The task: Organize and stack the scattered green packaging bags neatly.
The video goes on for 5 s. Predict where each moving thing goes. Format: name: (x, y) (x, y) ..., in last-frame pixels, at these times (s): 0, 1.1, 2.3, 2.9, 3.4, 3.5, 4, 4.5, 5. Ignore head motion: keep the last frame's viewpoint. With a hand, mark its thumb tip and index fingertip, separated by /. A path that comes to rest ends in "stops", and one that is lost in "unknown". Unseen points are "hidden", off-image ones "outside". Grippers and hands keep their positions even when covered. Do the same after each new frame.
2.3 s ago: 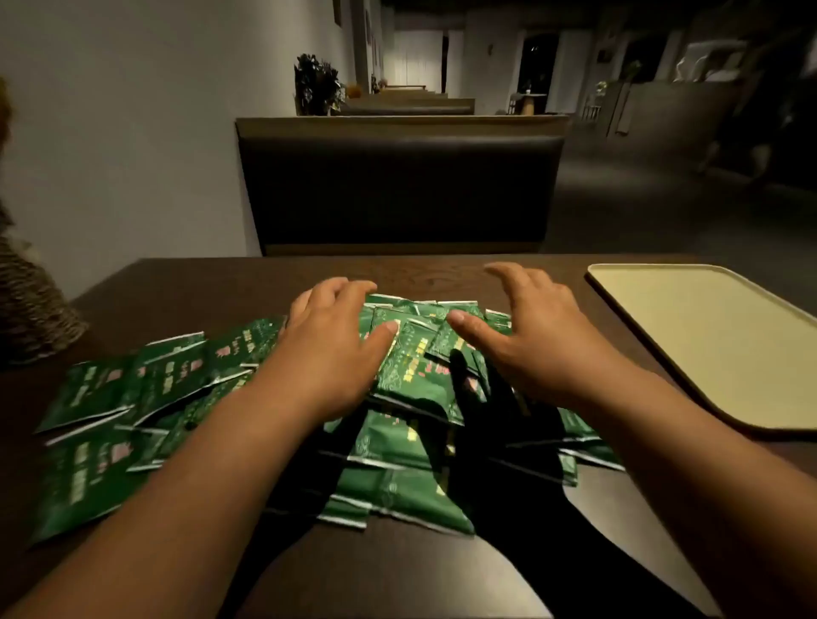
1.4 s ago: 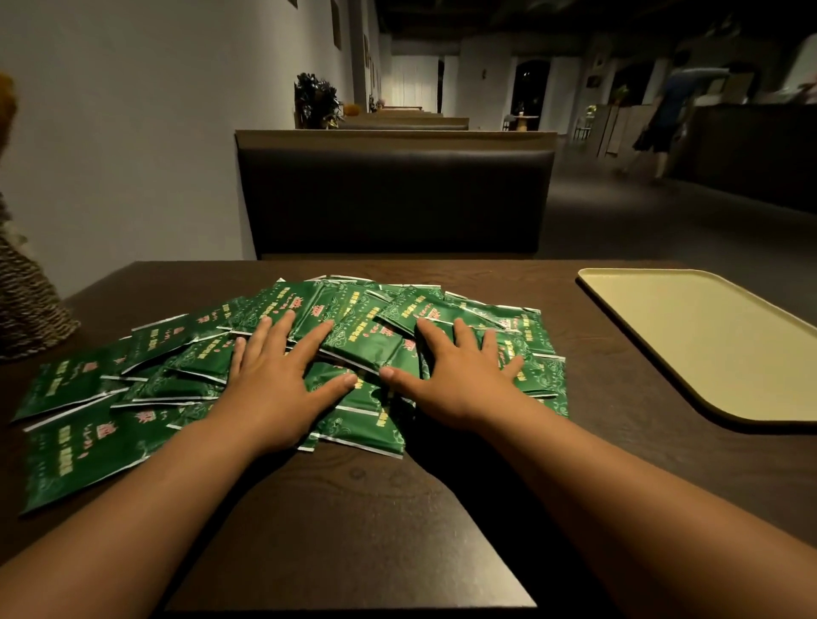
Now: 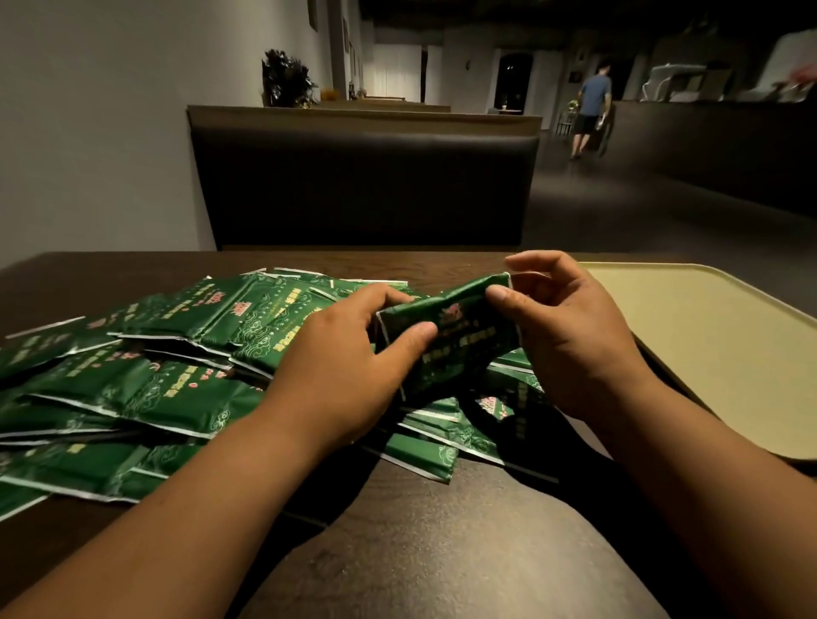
green packaging bag: (449, 336) (537, 347) hidden (572, 365) (572, 365) (572, 365) (572, 365) hidden hidden
green packaging bag: (364, 294) (364, 294) (454, 351) (460, 314) (547, 291) (558, 312) (550, 343) (538, 342) (541, 354)
green packaging bag: hidden hidden hidden hidden (455, 328) (455, 328) (455, 328) (458, 334) (435, 350)
left hand: (432, 323)/(416, 312) (444, 349)/(437, 310) (459, 352)/(415, 299) (409, 293)/(408, 300) (426, 339)/(414, 302) (423, 350)/(413, 315) (426, 344)/(419, 313) (470, 350)/(448, 325) (433, 349)/(380, 309)
right hand: (493, 295)/(506, 267) (557, 325)/(570, 291) (490, 305)/(500, 277) (478, 308)/(495, 269) (571, 278)/(585, 259) (594, 288)/(595, 276) (585, 324)/(599, 298) (516, 346)/(513, 320) (513, 345)/(515, 317)

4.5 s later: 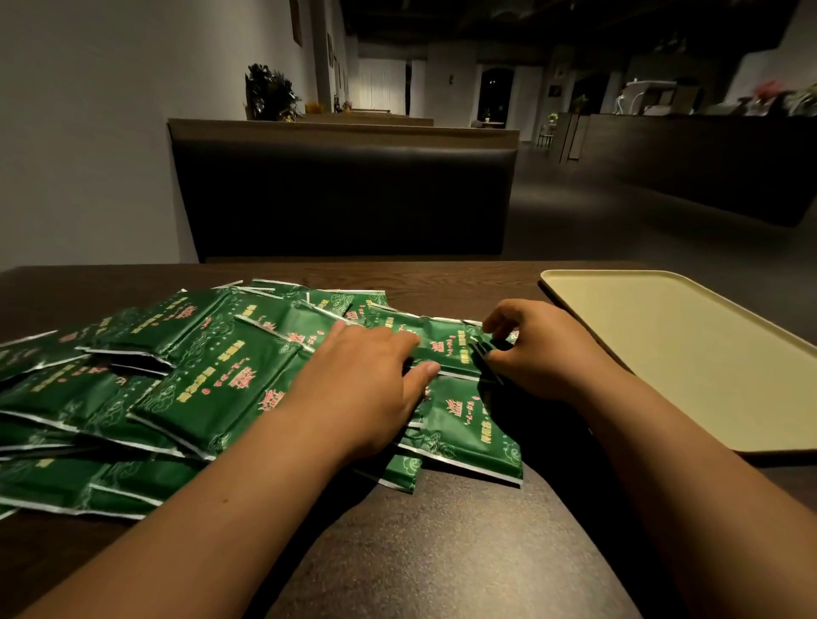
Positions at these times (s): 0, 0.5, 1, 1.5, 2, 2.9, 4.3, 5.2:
green packaging bag: (428, 341) (407, 356) (400, 340) (393, 344) (433, 336) (512, 340) (499, 320) (488, 333)
left hand: (438, 356)/(420, 332) (405, 356)/(355, 318) (370, 301)/(342, 253) (345, 280)/(317, 255) (404, 329)/(392, 298) (497, 335)/(475, 325) (487, 320)/(433, 298) (455, 330)/(455, 313)
right hand: (486, 352)/(483, 326) (484, 351)/(486, 323) (485, 323)/(488, 309) (449, 326)/(452, 289) (485, 283)/(497, 262) (536, 323)/(561, 333) (522, 311)/(535, 284) (508, 336)/(512, 306)

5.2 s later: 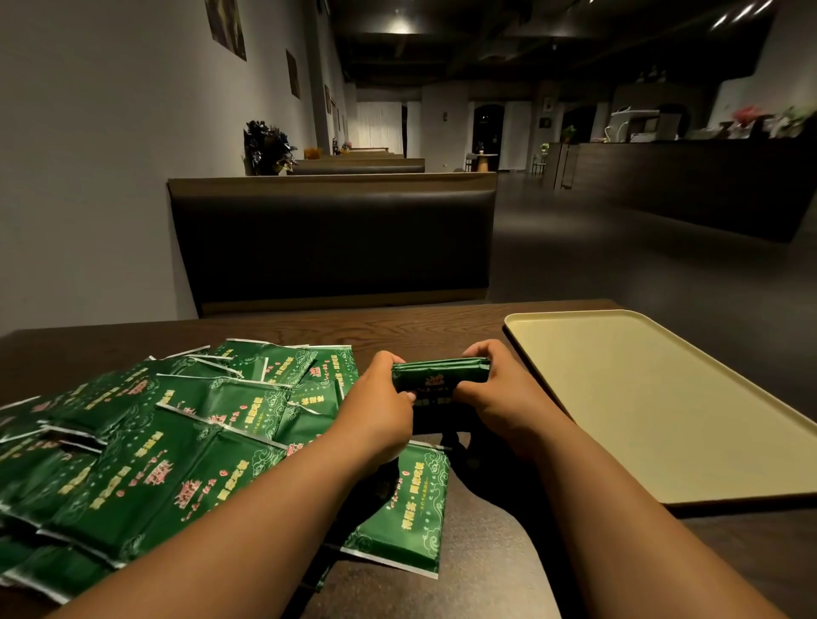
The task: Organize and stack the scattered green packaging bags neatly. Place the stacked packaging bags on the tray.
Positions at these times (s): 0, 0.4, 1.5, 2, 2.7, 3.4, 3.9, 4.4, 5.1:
green packaging bag: (440, 387) (439, 349) (543, 325) (543, 327) (553, 323) stops
green packaging bag: hidden hidden hidden hidden hidden (223, 428) (282, 439) (258, 423) (306, 424)
left hand: (406, 386)/(406, 370) (408, 342)/(401, 341) (509, 330)/(511, 323) (510, 329)/(514, 315) (338, 338)/(346, 326) (343, 428)/(359, 403) (298, 405)/(251, 357) (243, 364)/(232, 320) (285, 349)/(291, 348)
right hand: (456, 390)/(459, 361) (463, 343)/(469, 327) (563, 314)/(567, 318) (569, 310)/(572, 321) (456, 336)/(463, 338) (379, 419)/(375, 395) (399, 422)/(403, 404) (385, 392)/(391, 381) (389, 370)/(396, 350)

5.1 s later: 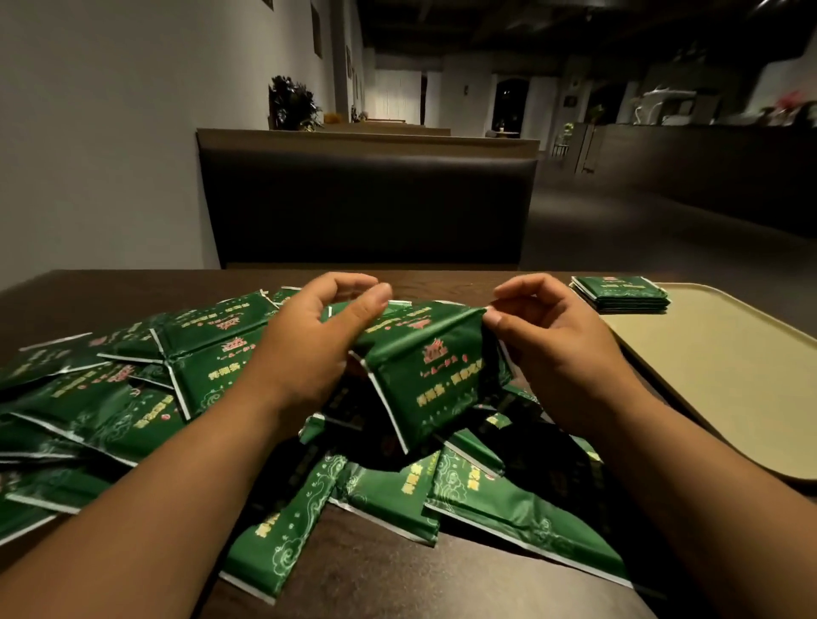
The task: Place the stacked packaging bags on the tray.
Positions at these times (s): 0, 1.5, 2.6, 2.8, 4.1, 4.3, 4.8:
green packaging bag: (425, 364) (500, 355) (523, 370) (523, 370) (523, 370) (523, 370) hidden
green packaging bag: hidden (408, 345) (465, 348) (460, 335) (522, 349) (526, 357) (526, 357)
green packaging bag: (475, 434) (475, 434) (475, 434) (475, 434) (451, 399) (439, 390) (426, 366)
left hand: (388, 283)/(382, 288) (372, 347)/(361, 298) (412, 336)/(411, 315) (407, 327)/(401, 309) (424, 395)/(401, 320) (401, 356)/(388, 301) (386, 319)/(365, 282)
right hand: (486, 319)/(496, 298) (505, 348)/(504, 335) (499, 304)/(514, 285) (481, 333)/(484, 303) (525, 330)/(540, 306) (520, 336)/(530, 316) (487, 330)/(488, 289)

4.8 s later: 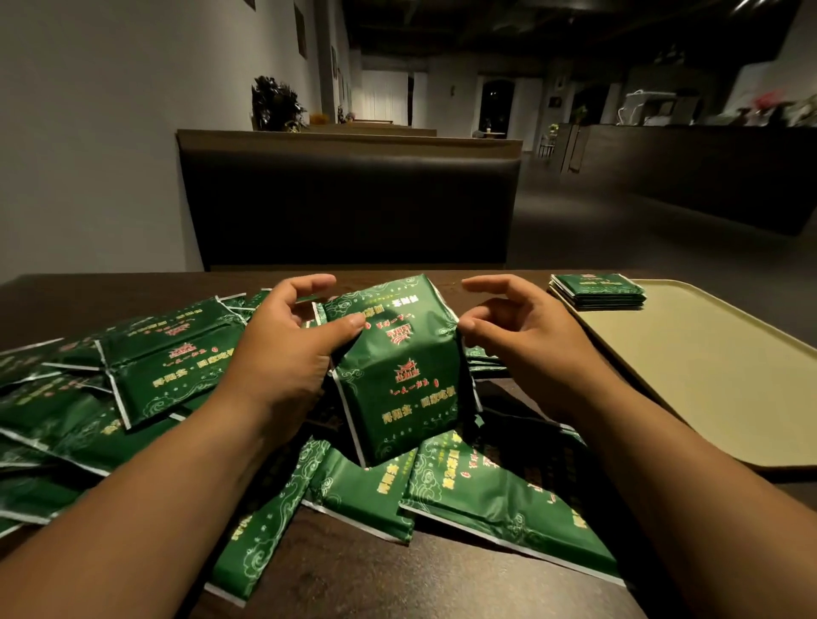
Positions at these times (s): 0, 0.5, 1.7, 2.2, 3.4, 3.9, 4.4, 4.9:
green packaging bag: (396, 364) (418, 358) (515, 317) (510, 338) (487, 332) (493, 324) (602, 307) (717, 331)
left hand: (361, 319)/(341, 282) (385, 310)/(368, 268) (481, 310)/(457, 332) (492, 335)/(459, 354) (462, 354)/(450, 330) (465, 342)/(450, 318) (576, 306)/(561, 310) (578, 322)/(565, 314)
right hand: (463, 328)/(464, 288) (477, 312)/(478, 278) (546, 311)/(562, 326) (529, 332)/(541, 332) (505, 352)/(509, 318) (510, 337)/(519, 313) (643, 307)/(629, 294) (758, 323)/(756, 333)

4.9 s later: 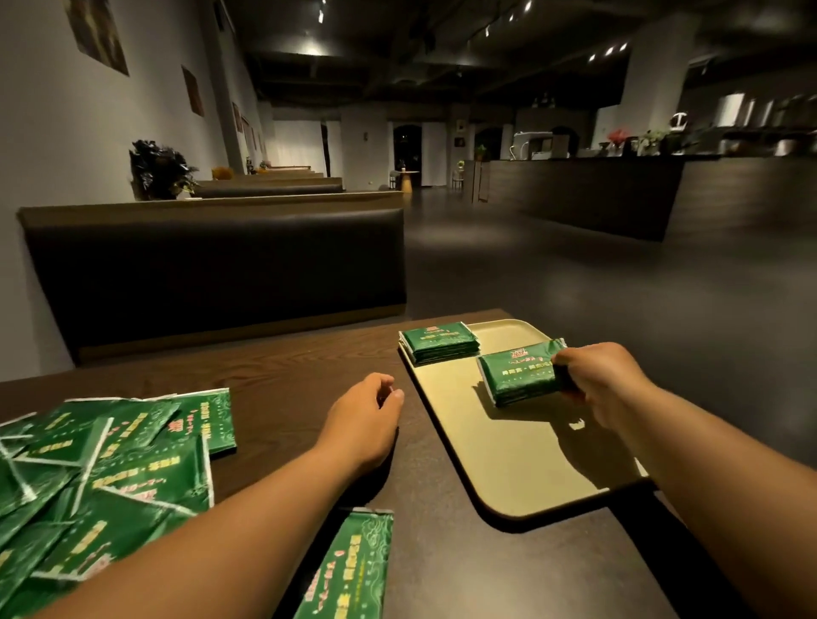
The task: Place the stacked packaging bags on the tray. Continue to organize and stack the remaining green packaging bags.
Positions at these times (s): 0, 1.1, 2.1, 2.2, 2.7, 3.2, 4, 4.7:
green packaging bag: (523, 371) (499, 331) (492, 334) stops
green packaging bag: (338, 568) (338, 568) (338, 568) (338, 568) (291, 545) (285, 472) (229, 446) (335, 429)
left hand: (396, 386)/(393, 376) (411, 354)/(407, 337) (356, 382)/(358, 370) (318, 404)/(322, 387) outside/(175, 548) (166, 494)/(155, 445) (120, 481)/(111, 457) (144, 523)/(135, 469)
right hand: (553, 360)/(555, 368) (521, 319)/(535, 321) (471, 332)/(481, 336) (428, 359)/(438, 363) (274, 551)/(268, 496) (279, 425)/(281, 412) (221, 414)/(234, 389) (314, 414)/(334, 388)

